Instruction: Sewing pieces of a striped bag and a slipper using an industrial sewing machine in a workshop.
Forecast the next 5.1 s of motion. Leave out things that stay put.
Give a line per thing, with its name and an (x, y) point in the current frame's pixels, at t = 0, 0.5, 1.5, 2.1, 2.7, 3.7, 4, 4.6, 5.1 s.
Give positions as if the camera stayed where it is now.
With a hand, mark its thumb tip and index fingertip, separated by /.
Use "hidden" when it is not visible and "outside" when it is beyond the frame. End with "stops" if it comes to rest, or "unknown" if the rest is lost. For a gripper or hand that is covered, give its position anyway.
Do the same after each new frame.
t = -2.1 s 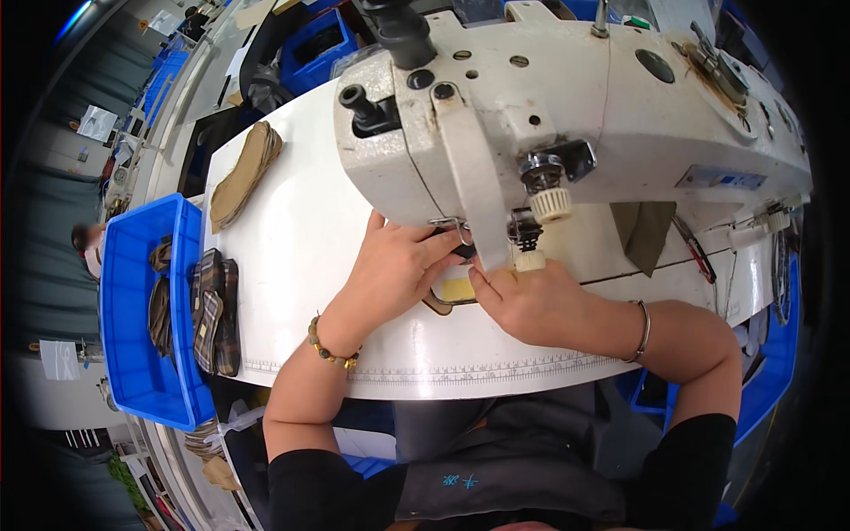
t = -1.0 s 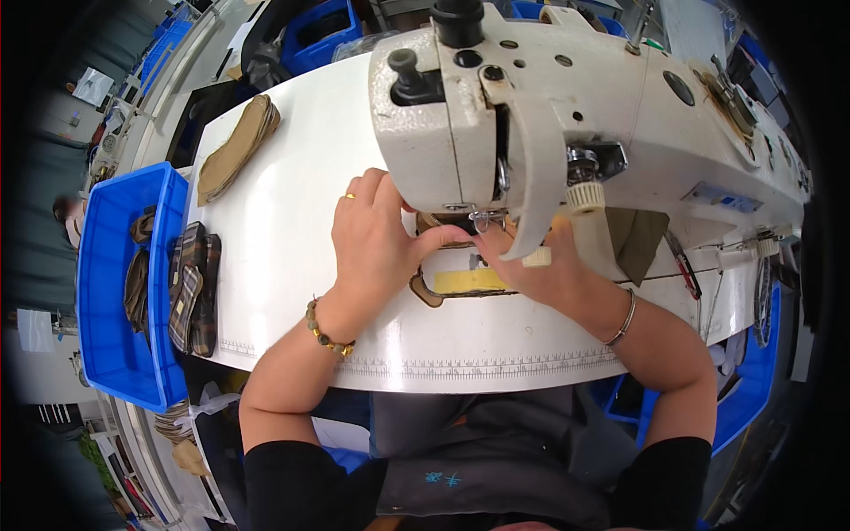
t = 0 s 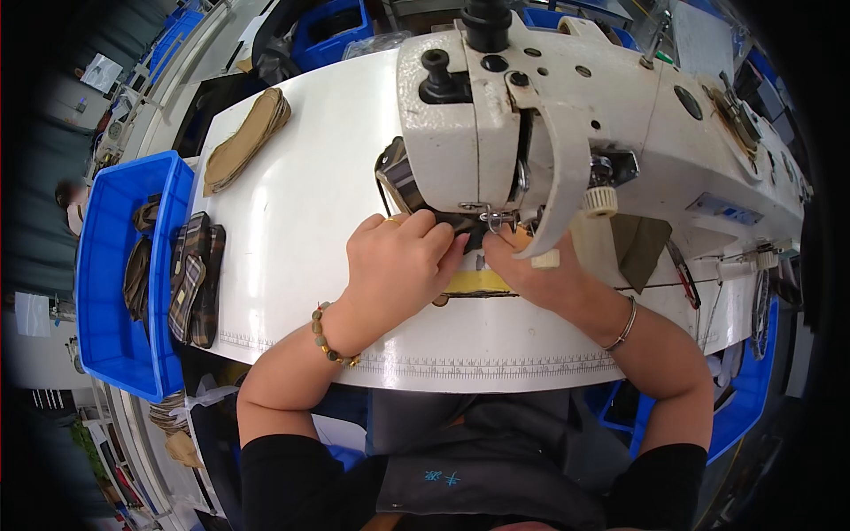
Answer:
plaid and tan fabric slipper piece: (417, 194) (429, 178) (420, 182) (443, 230) (454, 234) (452, 239) (457, 234) hidden hidden
left hand: (450, 241)/(441, 237) (452, 239)/(463, 222) (467, 250)/(467, 229) (452, 242)/(456, 224) (460, 244)/(464, 226) (458, 239)/(460, 220) (443, 228)/(447, 208) (428, 234)/(434, 221) (428, 231)/(418, 216)
right hand: (493, 245)/(494, 246) (500, 238)/(498, 239) (496, 242)/(492, 241) (492, 271)/(478, 253) (494, 273)/(478, 250) (501, 285)/(481, 257) (493, 288)/(501, 289) (489, 291)/(497, 289) (481, 280)/(472, 251)

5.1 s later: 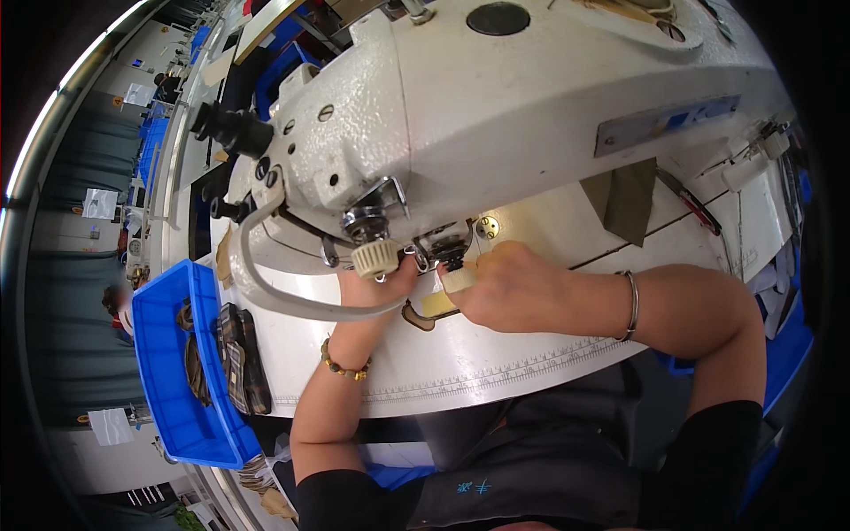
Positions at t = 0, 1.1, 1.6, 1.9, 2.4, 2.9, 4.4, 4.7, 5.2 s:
plaid and tan fabric slipper piece: hidden (427, 252) (402, 256) (387, 259) (362, 263) (363, 267) (373, 287) (374, 285) (409, 272)
left hand: (415, 256)/(400, 245) (425, 259)/(410, 230) (413, 253)/(404, 227) (429, 251)/(412, 228) (428, 252)/(409, 227) (428, 253)/(415, 222) (436, 289)/(443, 261) (433, 283)/(434, 258) (410, 293)/(404, 279)
right hand: (468, 290)/(448, 266) (474, 291)/(476, 287) (471, 289)/(478, 286) (478, 291)/(484, 288) (477, 291)/(473, 286) (480, 294)/(482, 290) (487, 290)/(482, 289) (471, 279)/(470, 271) (477, 268)/(466, 264)

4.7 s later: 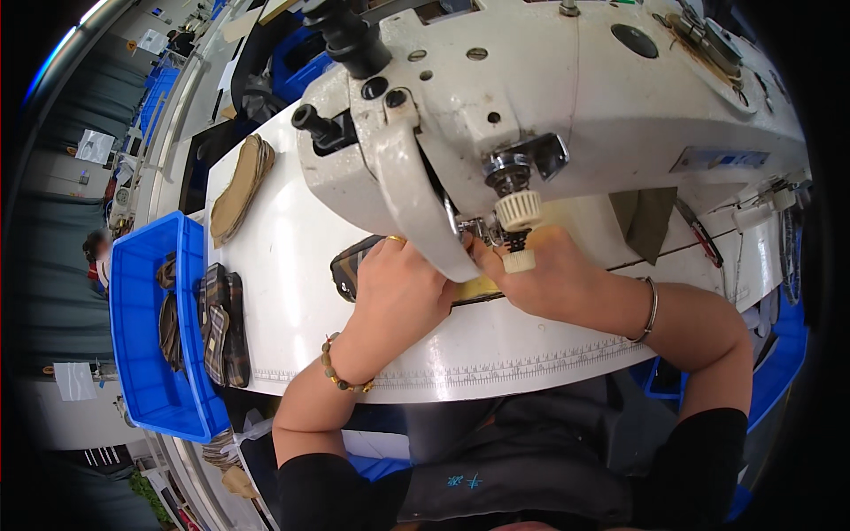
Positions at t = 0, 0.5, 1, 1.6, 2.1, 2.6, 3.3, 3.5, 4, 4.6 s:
plaid and tan fabric slipper piece: (388, 263) (426, 255) (405, 273) (420, 270) (431, 277) (429, 283) (423, 282) (428, 284) (442, 286) (440, 277)
left hand: (451, 269)/(457, 243) (424, 276)/(421, 261) (444, 275)/(435, 261) (417, 234)/(427, 220) (433, 263)/(446, 250) (445, 262)/(455, 247) (433, 259)/(458, 241) (441, 261)/(459, 245) (444, 259)/(455, 243) (446, 273)/(446, 251)
right hand: (486, 271)/(485, 263) (492, 261)/(482, 255) (492, 281)/(479, 271) (498, 273)/(491, 262) (495, 280)/(481, 263) (483, 264)/(477, 258) (495, 288)/(471, 261) (495, 293)/(476, 270) (495, 285)/(488, 276) (488, 290)/(484, 279)

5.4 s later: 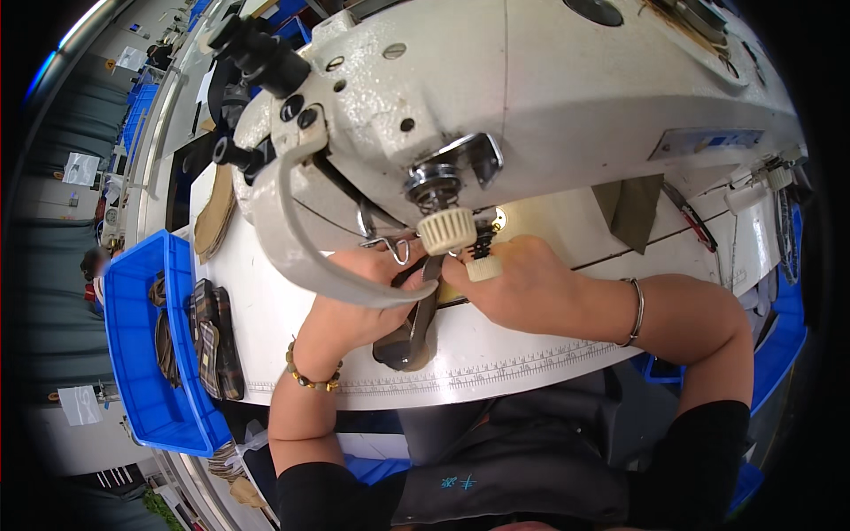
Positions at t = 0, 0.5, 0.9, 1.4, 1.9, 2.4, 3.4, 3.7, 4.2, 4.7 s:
plaid and tan fabric slipper piece: (414, 312) (422, 312) (424, 306) (435, 310) (443, 311) (441, 298) (438, 284) (423, 276) (420, 264) (421, 265)
left hand: (424, 281)/(423, 253) (427, 275)/(428, 250) (425, 269)/(429, 248) (420, 271)/(433, 254) (435, 276)/(446, 256) (428, 309)/(443, 283) (428, 269)/(438, 257) (432, 310)/(426, 279) (423, 319)/(437, 296) (440, 318)/(451, 307)
right hand: (467, 287)/(465, 274) (470, 291)/(473, 286) (469, 298)/(476, 288) (472, 329)/(466, 307) (476, 324)/(479, 305) (482, 333)/(475, 307) (482, 305)/(487, 295) (481, 300)/(487, 295) (482, 326)/(477, 306) (487, 333)/(482, 307)

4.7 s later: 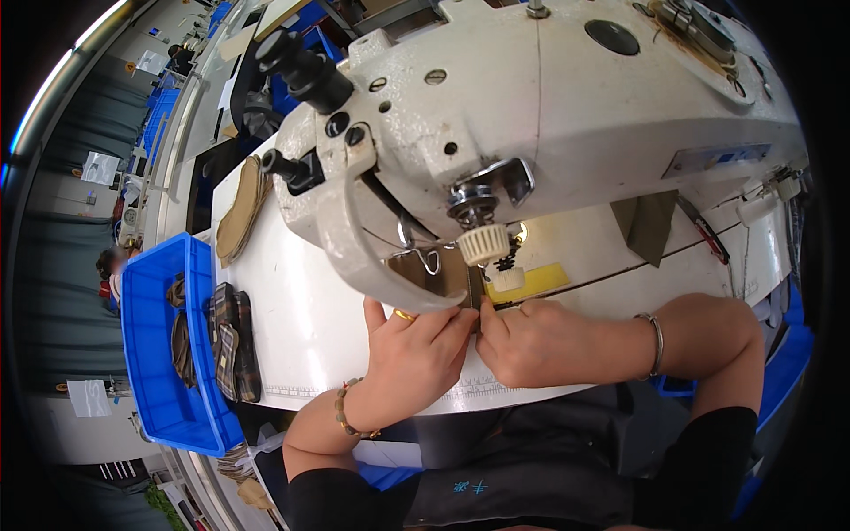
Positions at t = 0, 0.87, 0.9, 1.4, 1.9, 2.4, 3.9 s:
plaid and tan fabric slipper piece: (442, 276) (447, 272) (447, 272) (460, 262) (456, 273) (456, 259) (469, 264)
left hand: (460, 327)/(471, 317) (470, 322)/(477, 315) (470, 321)/(477, 314) (457, 279)/(468, 264) (444, 287)/(453, 270) (450, 280)/(457, 262) (458, 280)/(462, 267)
right hand: (505, 343)/(501, 318) (509, 356)/(506, 336) (509, 354)/(506, 335) (503, 307)/(510, 304) (499, 313)/(508, 311) (500, 319)/(500, 313) (497, 321)/(500, 314)

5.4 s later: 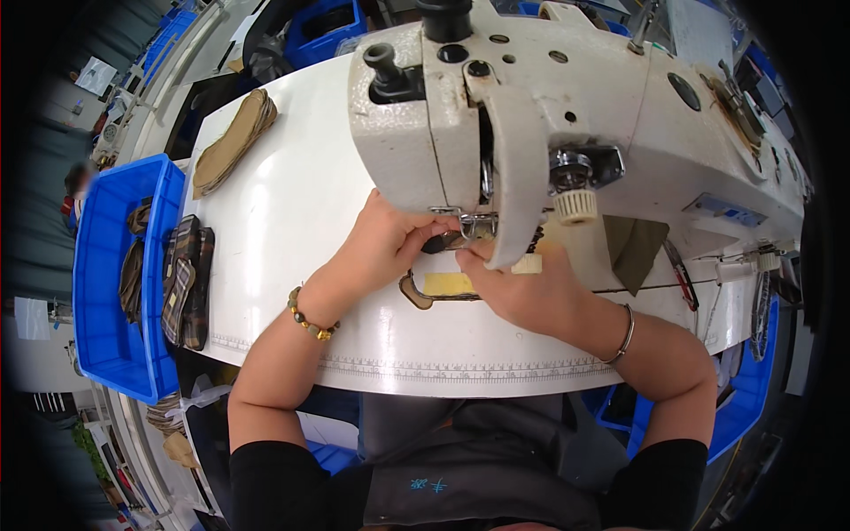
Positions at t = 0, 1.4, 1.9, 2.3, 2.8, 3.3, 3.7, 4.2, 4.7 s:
plaid and tan fabric slipper piece: (441, 239) (415, 188) (411, 188) (404, 194) (443, 240) (453, 239) (454, 241) (450, 240) (445, 242)
left hand: (436, 233)/(452, 227) (450, 239)/(454, 228) (453, 243)/(452, 232) (451, 260)/(455, 241) (439, 249)/(444, 234) (439, 250)/(442, 236) (442, 253)/(449, 237) (443, 250)/(447, 234) (423, 256)/(418, 236)
right hand: (481, 270)/(461, 252) (480, 244)/(466, 233) (471, 240)/(464, 236) (493, 269)/(475, 248) (480, 268)/(468, 243) (476, 278)/(475, 274) (481, 284)/(487, 283) (487, 274)/(494, 277) (490, 261)/(496, 262)

